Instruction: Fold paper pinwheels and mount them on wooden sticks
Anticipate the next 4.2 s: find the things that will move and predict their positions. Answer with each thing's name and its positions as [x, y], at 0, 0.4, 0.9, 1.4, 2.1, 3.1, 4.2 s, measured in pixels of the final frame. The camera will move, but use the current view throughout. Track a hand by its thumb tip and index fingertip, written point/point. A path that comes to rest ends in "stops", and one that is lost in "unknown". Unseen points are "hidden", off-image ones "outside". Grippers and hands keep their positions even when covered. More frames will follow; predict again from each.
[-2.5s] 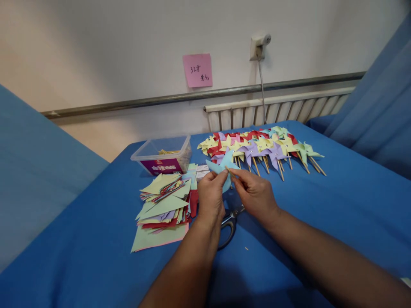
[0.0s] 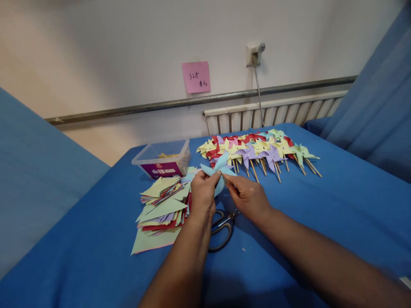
light blue paper pinwheel on a wooden stick: [219, 173] [222, 163] [223, 170] [228, 176] [234, 181] [235, 183] [228, 174]
left hand: [223, 170]/[217, 170] [216, 165]/[216, 166] [222, 168]/[218, 172] [228, 172]/[225, 172] [234, 177]/[233, 174] [236, 178]/[235, 176] [230, 172]/[227, 174]
right hand: [229, 185]/[221, 176] [234, 175]/[233, 174] [226, 178]/[224, 180] [237, 170]/[234, 169] [239, 171]/[235, 169] [245, 162]/[241, 168] [230, 174]/[234, 177]

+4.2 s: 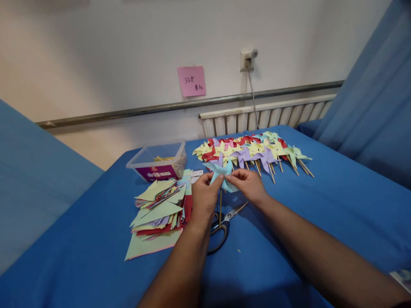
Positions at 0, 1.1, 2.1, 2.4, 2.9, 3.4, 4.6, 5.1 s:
light blue paper pinwheel on a wooden stick: [223, 176] [226, 176] [221, 179] [221, 178] [229, 175] [229, 175] [214, 174] [216, 172]
left hand: [225, 175]/[222, 176] [227, 176]/[225, 178] [223, 176]/[219, 177] [223, 176]/[218, 178] [224, 174]/[227, 176] [228, 175]/[229, 177] [215, 173]/[210, 176] [211, 170]/[211, 172]
right hand: [225, 177]/[229, 179] [232, 175]/[233, 162] [222, 187]/[227, 168] [225, 179]/[227, 174] [232, 173]/[232, 172] [231, 173]/[232, 172] [217, 194]/[221, 198] [219, 190]/[223, 195]

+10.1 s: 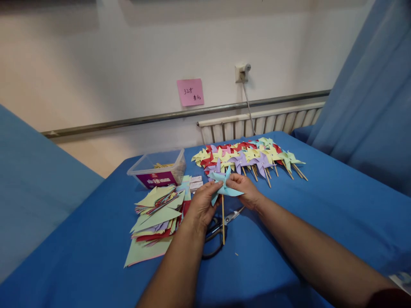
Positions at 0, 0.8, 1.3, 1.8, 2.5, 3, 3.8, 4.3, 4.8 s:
right hand: [226, 182]/[230, 186] [232, 173]/[229, 175] [235, 170]/[236, 174] [225, 185]/[224, 181] [226, 182]/[227, 182] [230, 176]/[231, 180] [228, 177]/[228, 182] [226, 179]/[229, 184] [231, 173]/[231, 180]

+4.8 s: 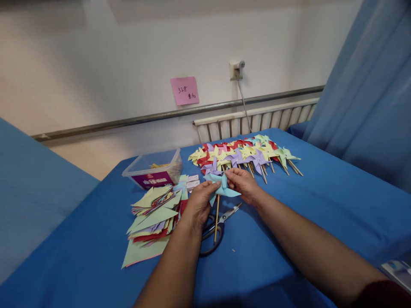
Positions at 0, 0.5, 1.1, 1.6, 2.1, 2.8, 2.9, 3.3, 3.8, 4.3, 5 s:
light blue paper pinwheel on a wooden stick: [222, 187] [223, 188] [223, 189] [224, 189] [223, 187] [223, 187] [218, 184] [205, 179] [206, 173] [205, 176] [215, 167]
left hand: [223, 183]/[219, 186] [224, 184]/[219, 188] [226, 185]/[220, 189] [226, 185]/[222, 187] [224, 184]/[221, 185] [224, 185]/[221, 185] [220, 182]/[217, 182] [205, 176]/[201, 180] [203, 172]/[204, 174] [206, 174]/[201, 179] [207, 171]/[204, 168]
right hand: [226, 172]/[226, 178] [227, 171]/[229, 179] [229, 169]/[227, 177] [229, 167]/[229, 176] [232, 165]/[229, 173] [234, 163]/[233, 170] [234, 163]/[231, 170] [211, 202]/[215, 202] [212, 195]/[216, 198] [212, 197]/[217, 199] [222, 190]/[229, 192]

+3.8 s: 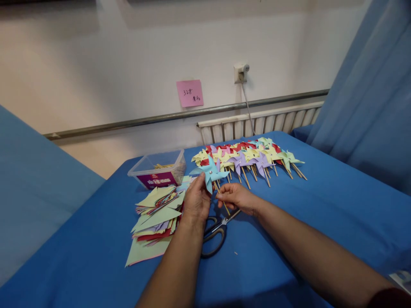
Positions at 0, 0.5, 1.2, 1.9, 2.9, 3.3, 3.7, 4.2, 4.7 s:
light blue paper pinwheel on a wooden stick: [210, 174] [209, 176] [219, 168] [281, 160] stops
left hand: [207, 172]/[208, 174] [210, 175]/[205, 180] [211, 172]/[208, 169] [226, 181]/[224, 179] [241, 198]/[241, 196] [235, 196]/[234, 198] [235, 201]/[236, 202] [201, 193]/[202, 191] [161, 200]/[159, 205]
right hand: [216, 196]/[220, 198] [215, 198]/[220, 200] [226, 191]/[232, 193] [288, 176]/[289, 182] [245, 179]/[244, 180] [227, 178]/[227, 185] [222, 183]/[224, 190] [218, 190]/[221, 198] [214, 204]/[217, 209]

